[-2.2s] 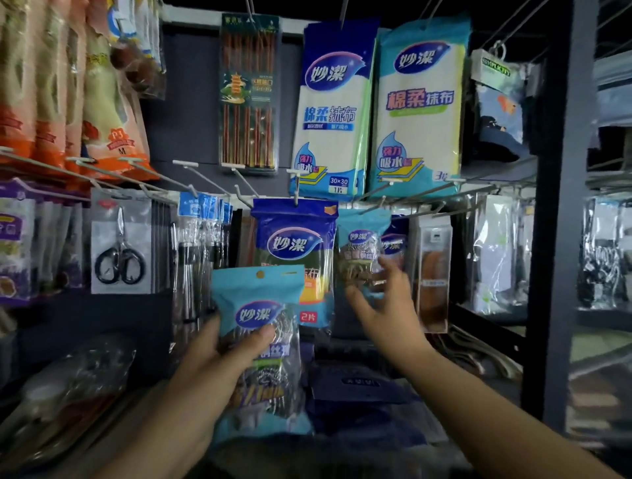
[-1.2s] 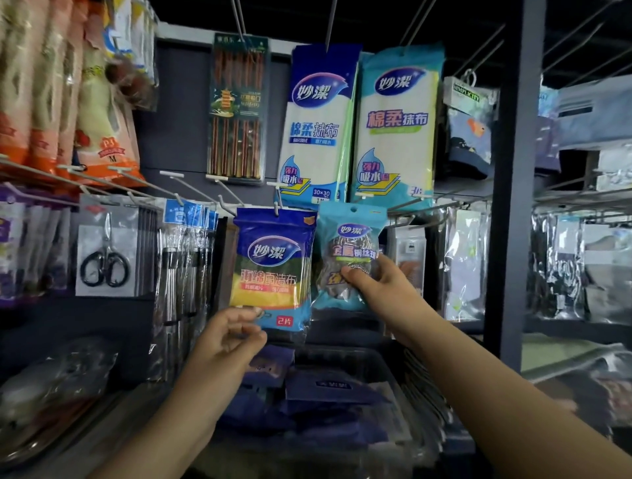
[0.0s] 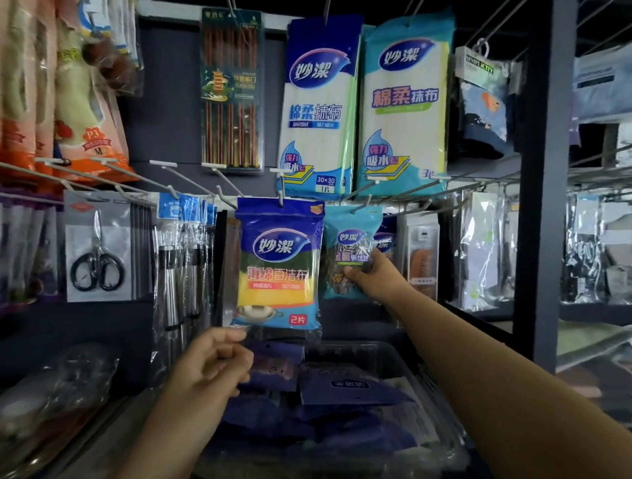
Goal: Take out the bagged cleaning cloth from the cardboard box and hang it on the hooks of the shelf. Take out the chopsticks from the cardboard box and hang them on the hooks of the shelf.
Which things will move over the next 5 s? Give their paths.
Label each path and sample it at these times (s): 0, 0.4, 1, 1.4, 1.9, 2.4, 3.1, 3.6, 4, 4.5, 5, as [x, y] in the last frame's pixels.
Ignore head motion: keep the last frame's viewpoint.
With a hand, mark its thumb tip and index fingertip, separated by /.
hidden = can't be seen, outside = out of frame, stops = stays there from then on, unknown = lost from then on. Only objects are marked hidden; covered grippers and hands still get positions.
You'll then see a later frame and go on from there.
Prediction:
left hand: [249, 357]/[251, 340] [257, 381]/[262, 368] outside outside outside outside outside outside outside outside outside
right hand: [344, 270]/[352, 257] [371, 303]/[389, 285] outside outside outside unknown

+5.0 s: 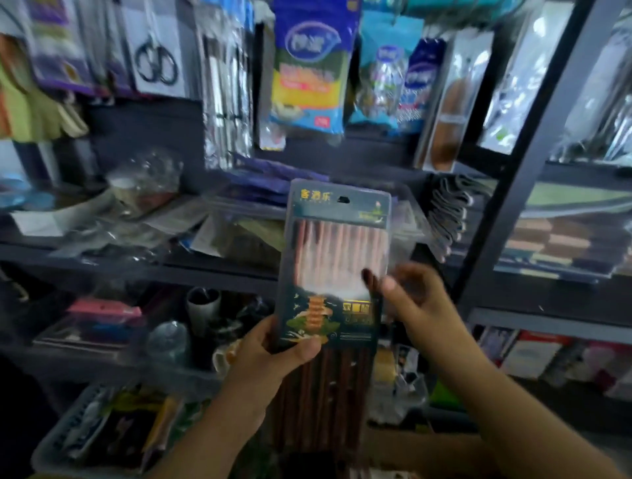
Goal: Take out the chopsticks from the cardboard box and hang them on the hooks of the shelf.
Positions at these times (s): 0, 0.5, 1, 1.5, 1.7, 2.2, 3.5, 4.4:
green pack of brown chopsticks: [331, 316] [234, 227] [196, 71] outside outside outside outside hidden
green pack of brown chopsticks: [296, 383] [134, 296] [29, 31] outside outside outside outside outside
left hand: [316, 346]/[306, 320] [134, 184]/[185, 196] outside/[35, 22] outside outside outside outside outside
right hand: [383, 284]/[393, 266] [233, 222]/[244, 215] [170, 48]/[192, 44] outside outside outside outside outside

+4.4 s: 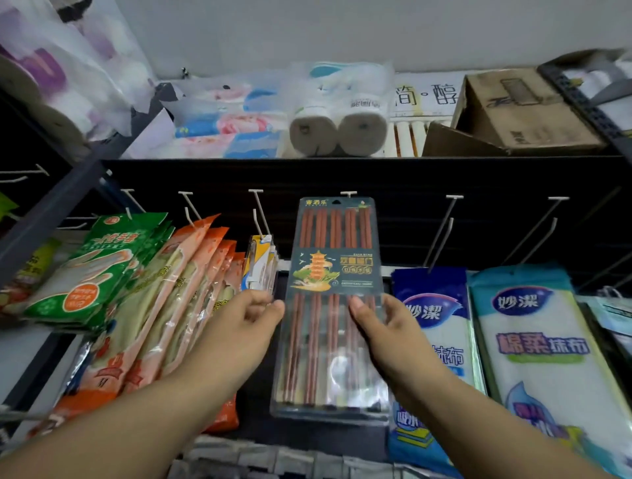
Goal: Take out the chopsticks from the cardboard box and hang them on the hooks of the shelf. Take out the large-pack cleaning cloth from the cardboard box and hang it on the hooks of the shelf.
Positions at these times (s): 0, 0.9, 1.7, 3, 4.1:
green pack of brown chopsticks: [333, 296] [338, 291] [342, 330] hidden hidden
left hand: [279, 299]/[282, 303] [191, 333]/[196, 346] [159, 375]/[171, 384] unknown
right hand: [349, 284]/[357, 282] [349, 285]/[354, 294] [351, 331]/[380, 327] unknown

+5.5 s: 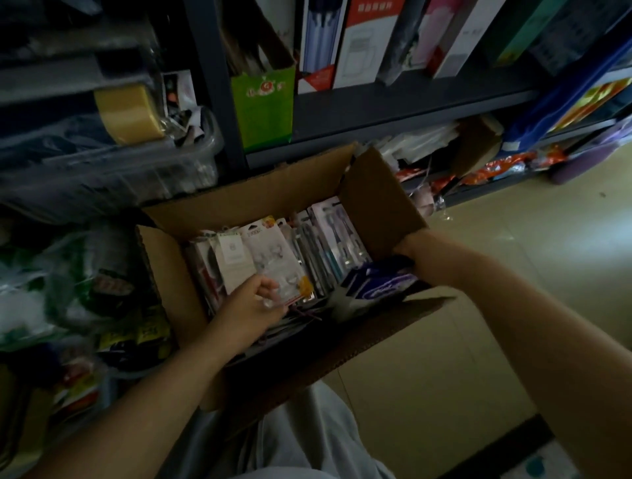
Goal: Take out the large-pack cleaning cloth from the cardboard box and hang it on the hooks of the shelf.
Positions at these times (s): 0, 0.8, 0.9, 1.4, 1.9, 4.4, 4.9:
large blue-white cleaning cloth pack: [380, 288] [160, 163] [70, 129] outside hidden hidden hidden
left hand: [287, 304]/[283, 288] [75, 175]/[71, 140] outside unknown
right hand: [400, 267]/[390, 263] outside outside unknown

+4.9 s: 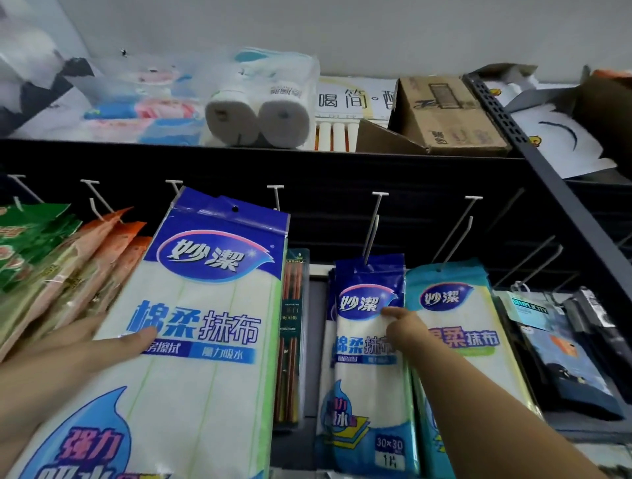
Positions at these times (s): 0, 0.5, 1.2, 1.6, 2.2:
large blue-white cleaning cloth pack: [367, 360] [383, 352] [383, 352] hidden hidden
large blue-white cleaning cloth pack: hidden hidden [378, 366] [387, 341] hidden
large blue-white cleaning cloth pack: hidden [333, 316] [357, 347] [302, 320] hidden
large blue-white cleaning cloth pack: hidden [256, 356] [274, 366] [220, 351] hidden
right hand: [395, 333]/[383, 310] [332, 297]/[298, 311] [364, 310]/[362, 325] [411, 247]/[411, 253] unknown

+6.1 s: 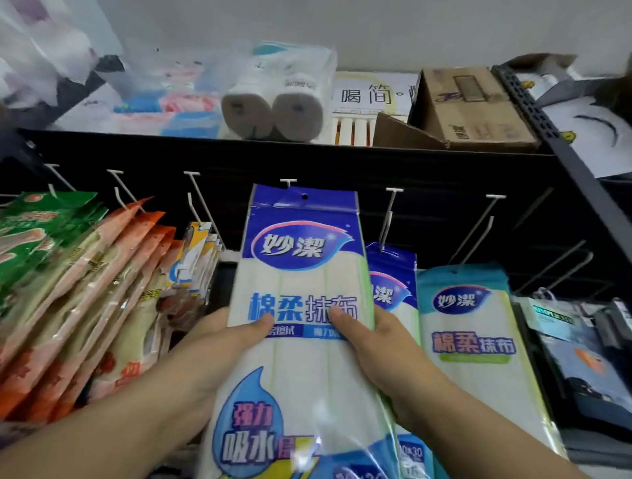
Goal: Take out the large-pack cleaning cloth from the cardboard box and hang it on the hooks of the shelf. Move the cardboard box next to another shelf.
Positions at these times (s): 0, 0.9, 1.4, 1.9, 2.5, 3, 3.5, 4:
large blue-white cleaning cloth pack: [301, 341] [389, 323] [384, 337] [368, 353] [378, 351] [378, 351] hidden hidden
left hand: [283, 315]/[284, 315] [243, 330]/[240, 337] [229, 334]/[228, 342] [201, 343]/[199, 356] [177, 375]/[182, 387] unknown
right hand: [330, 304]/[320, 311] [421, 283]/[423, 297] [415, 302]/[421, 315] [385, 346]/[413, 354] [419, 353]/[434, 332] unknown

